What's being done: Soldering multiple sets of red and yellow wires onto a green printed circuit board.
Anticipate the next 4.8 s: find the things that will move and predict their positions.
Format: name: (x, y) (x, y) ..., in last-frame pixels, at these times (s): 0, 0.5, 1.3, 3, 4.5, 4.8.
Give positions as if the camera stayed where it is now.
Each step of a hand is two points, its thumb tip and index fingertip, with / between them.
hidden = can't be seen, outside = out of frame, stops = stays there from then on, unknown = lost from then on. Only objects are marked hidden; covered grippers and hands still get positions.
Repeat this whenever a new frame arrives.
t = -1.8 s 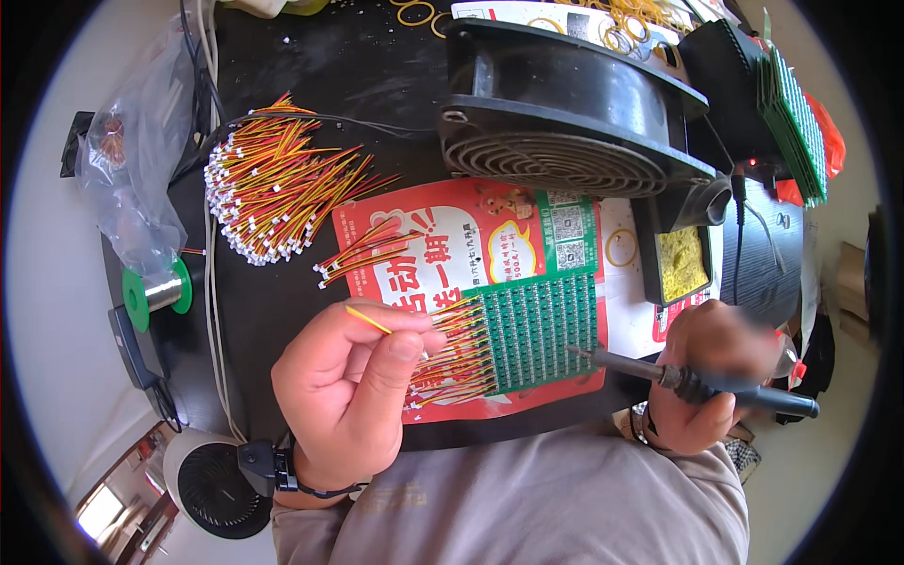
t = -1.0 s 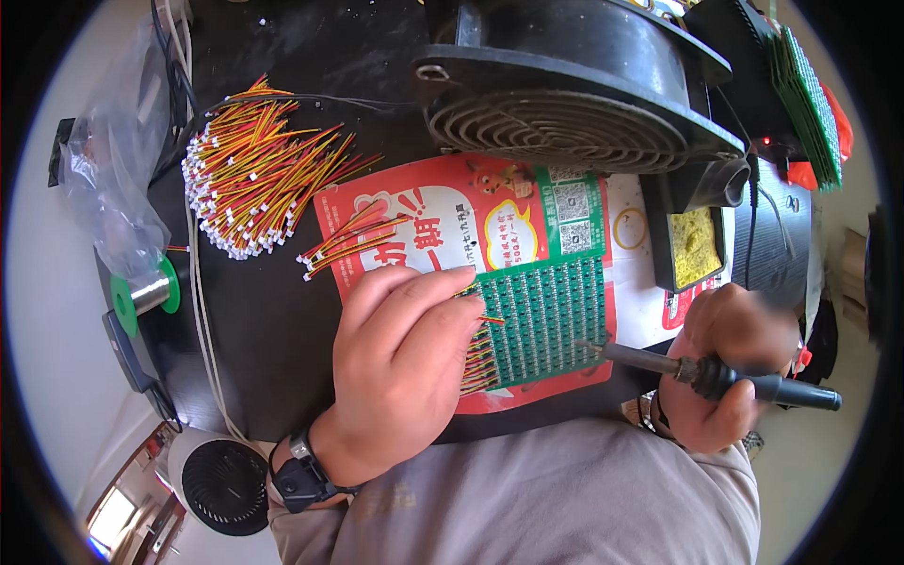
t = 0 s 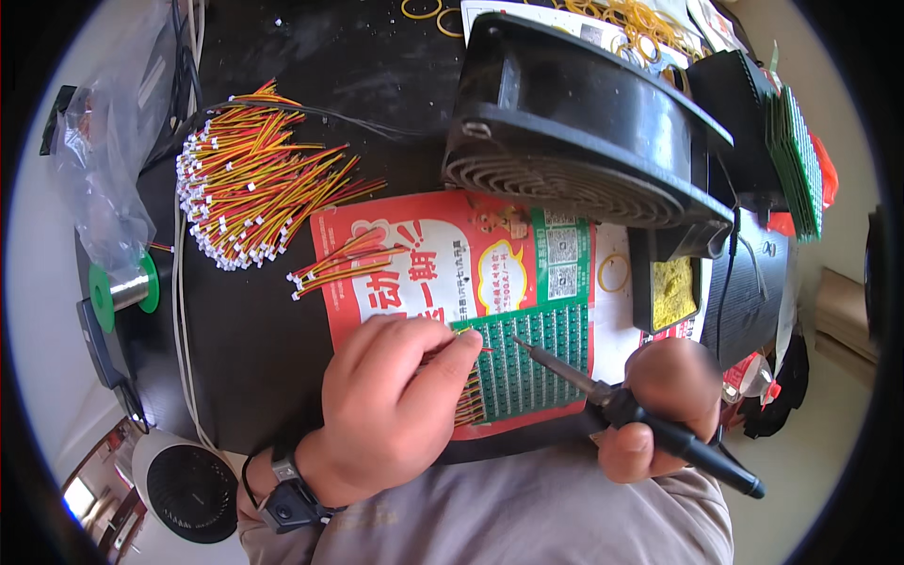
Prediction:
black soldering iron: (626, 410) (620, 396) (596, 391) (600, 404) (614, 388) (610, 388)
red and yellow wire set: (477, 349) (471, 341) (476, 329) hidden (492, 331) (490, 332)
right hand: (599, 434)/(642, 381) (590, 420)/(635, 371) (562, 412)/(607, 365) (567, 438)/(616, 383) (588, 408)/(631, 367) (581, 408)/(626, 364)

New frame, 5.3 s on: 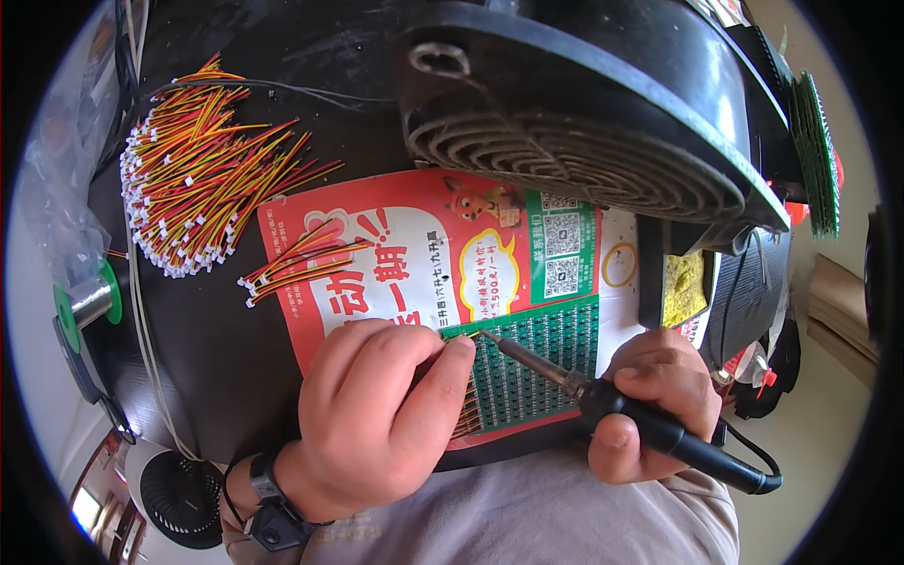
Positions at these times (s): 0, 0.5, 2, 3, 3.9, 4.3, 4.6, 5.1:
black soldering iron: (607, 404) (606, 404) (629, 401) (610, 406) (607, 406) (605, 406) (603, 405) (615, 408)
red and yellow wire set: (472, 336) (467, 337) (453, 335) (445, 334) stops
left hand: (424, 367)/(453, 341) (427, 368)/(454, 345) (430, 359)/(452, 346) (444, 371)/(455, 342) stops
right hand: (572, 424)/(628, 375) (570, 425)/(626, 376) (600, 436)/(653, 375) (575, 425)/(633, 379) (569, 427)/(626, 374) (564, 430)/(621, 377) (564, 430)/(624, 374) (575, 437)/(636, 380)

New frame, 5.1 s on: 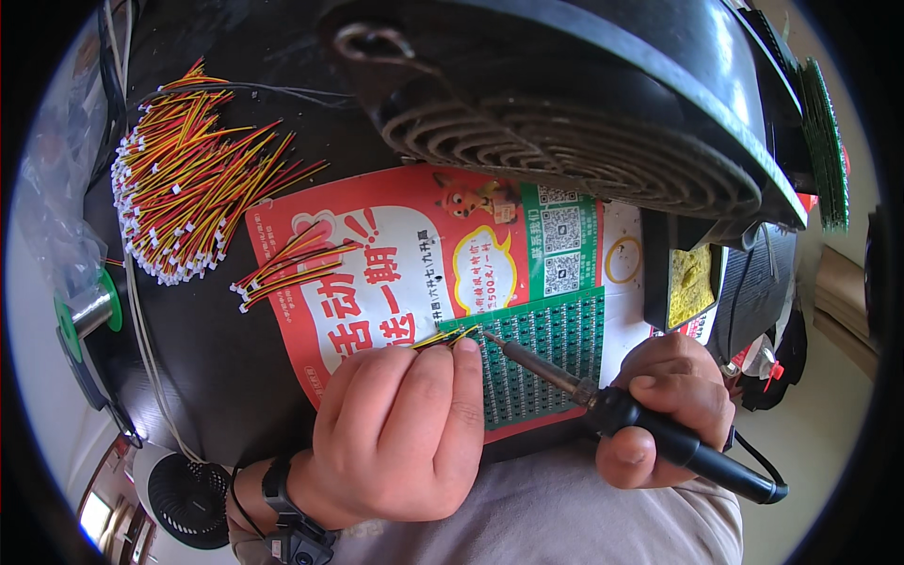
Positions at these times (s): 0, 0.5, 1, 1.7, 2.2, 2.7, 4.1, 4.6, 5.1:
black soldering iron: (617, 412) (605, 409) (618, 415) (612, 410) (608, 409) (608, 411) (731, 280) (770, 316) (718, 383)
red and yellow wire set: (436, 338) (435, 337) (434, 337) (442, 338) (441, 336) (442, 335) hidden (407, 334) (407, 334)
left hand: (447, 374)/(453, 355) (443, 375)/(449, 356) (441, 378)/(450, 353) (422, 366)/(447, 346) (418, 367)/(451, 346) (417, 369)/(450, 344) (459, 352)/(468, 340) (353, 404)/(338, 399) (172, 414)/(167, 410)
right hand: (576, 441)/(640, 383) (563, 435)/(626, 379) (580, 448)/(642, 390) (571, 433)/(633, 381) (569, 433)/(629, 379) (568, 432)/(626, 381) (707, 314)/(734, 291) (757, 340)/(774, 315) (750, 427)/(728, 354)

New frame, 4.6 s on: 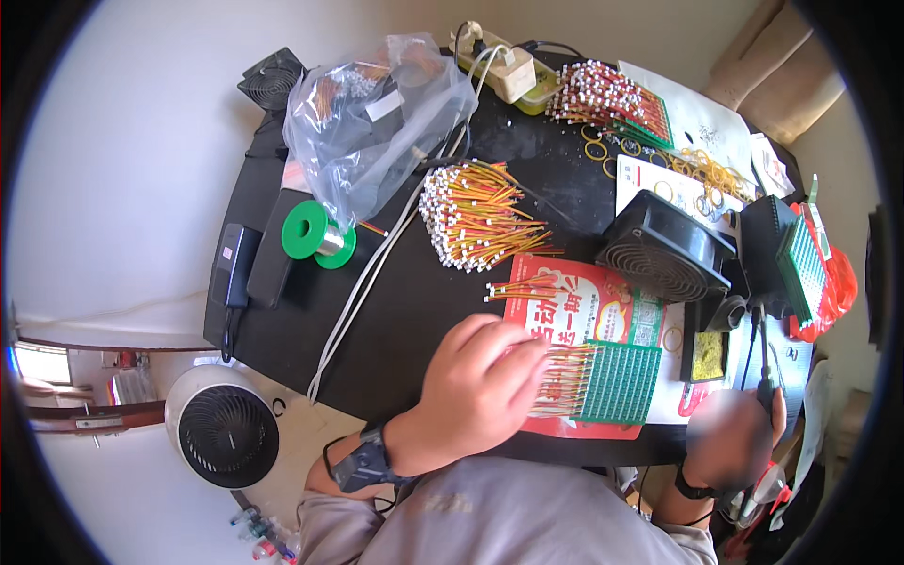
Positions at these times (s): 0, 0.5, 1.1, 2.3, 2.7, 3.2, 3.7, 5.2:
black soldering iron: (766, 393) (723, 416) (715, 415) (714, 417) (703, 423) (700, 435) (725, 400) (720, 393)
green spool of solder: (319, 236) (319, 236) (319, 236) (326, 264) (285, 248) (500, 366) (562, 406) (621, 452)
left hand: (538, 359)/(545, 344) (347, 343)/(351, 338) (354, 339)/(364, 330) (298, 285)/(303, 242) (268, 256)/(248, 227) (435, 339)/(522, 340) (510, 367)/(610, 385) (614, 441)/(602, 507)
right hand: (755, 408)/(769, 393) (745, 441)/(730, 403) (735, 434)/(723, 398) (730, 440)/(723, 399) (687, 454)/(730, 425) (630, 459)/(661, 455) (606, 443)/(705, 421) (620, 501)/(718, 388)

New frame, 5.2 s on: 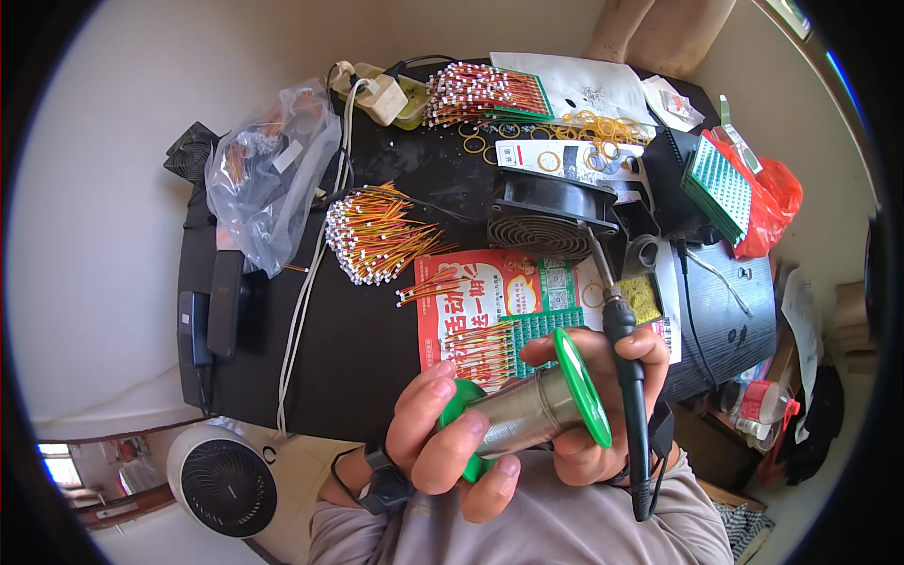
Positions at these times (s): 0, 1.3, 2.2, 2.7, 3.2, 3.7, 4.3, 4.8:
black soldering iron: (621, 332) (580, 356) (593, 363) (681, 377) (620, 369) (669, 382) (617, 376) (624, 383)
green spool of solder: (525, 410) (505, 446) (452, 390) (367, 466) (273, 369) (231, 327) (264, 307) (257, 305)
strand of silver solder wire: hidden hidden hidden (496, 433) (404, 385) (397, 375) (400, 361) (415, 363)
left hand: (525, 402)/(510, 464) (466, 422)/(480, 477) (441, 427)/(451, 349) (341, 481)/(352, 423) (256, 371)/(244, 329) (215, 318)/(200, 299) (251, 307)/(272, 282) (510, 411)/(529, 389)
right hand: (543, 458)/(622, 328) (547, 407)/(545, 402) (509, 414)/(556, 400) (586, 402)/(636, 415) (557, 396)/(595, 402) (592, 404)/(637, 418) (554, 396)/(586, 405) (559, 399)/(589, 404)

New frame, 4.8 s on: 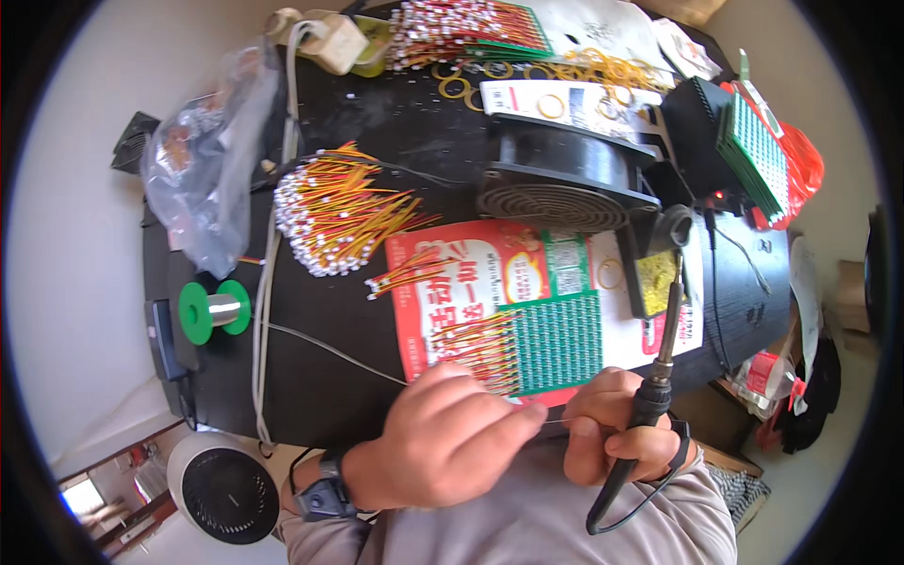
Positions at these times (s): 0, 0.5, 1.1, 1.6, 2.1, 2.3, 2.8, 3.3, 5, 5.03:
black soldering iron: (651, 400) (703, 289) (625, 363) (606, 361) (610, 360) stops
strand of silver solder wire: (395, 380) (405, 349) (493, 346) (493, 346) (495, 345) (495, 345) (497, 344) (448, 317) (465, 319) (465, 319)
left hand: (514, 424)/(537, 406) (500, 374)/(517, 353) (472, 357)/(480, 339) (470, 359)/(479, 341) (473, 357)/(481, 338) (470, 358)/(481, 339) (472, 356)/(483, 340) (449, 341)/(448, 313) (461, 335)/(467, 320) (463, 336)/(470, 320)
right hand: (572, 412)/(611, 432) (700, 358)/(720, 275) (607, 399)/(637, 342) (584, 384)/(616, 344) (585, 386)/(619, 343) (585, 385)/(621, 340) (584, 388)/(618, 341) (597, 392)/(631, 342) (590, 388)/(624, 340) (590, 388)/(624, 340)

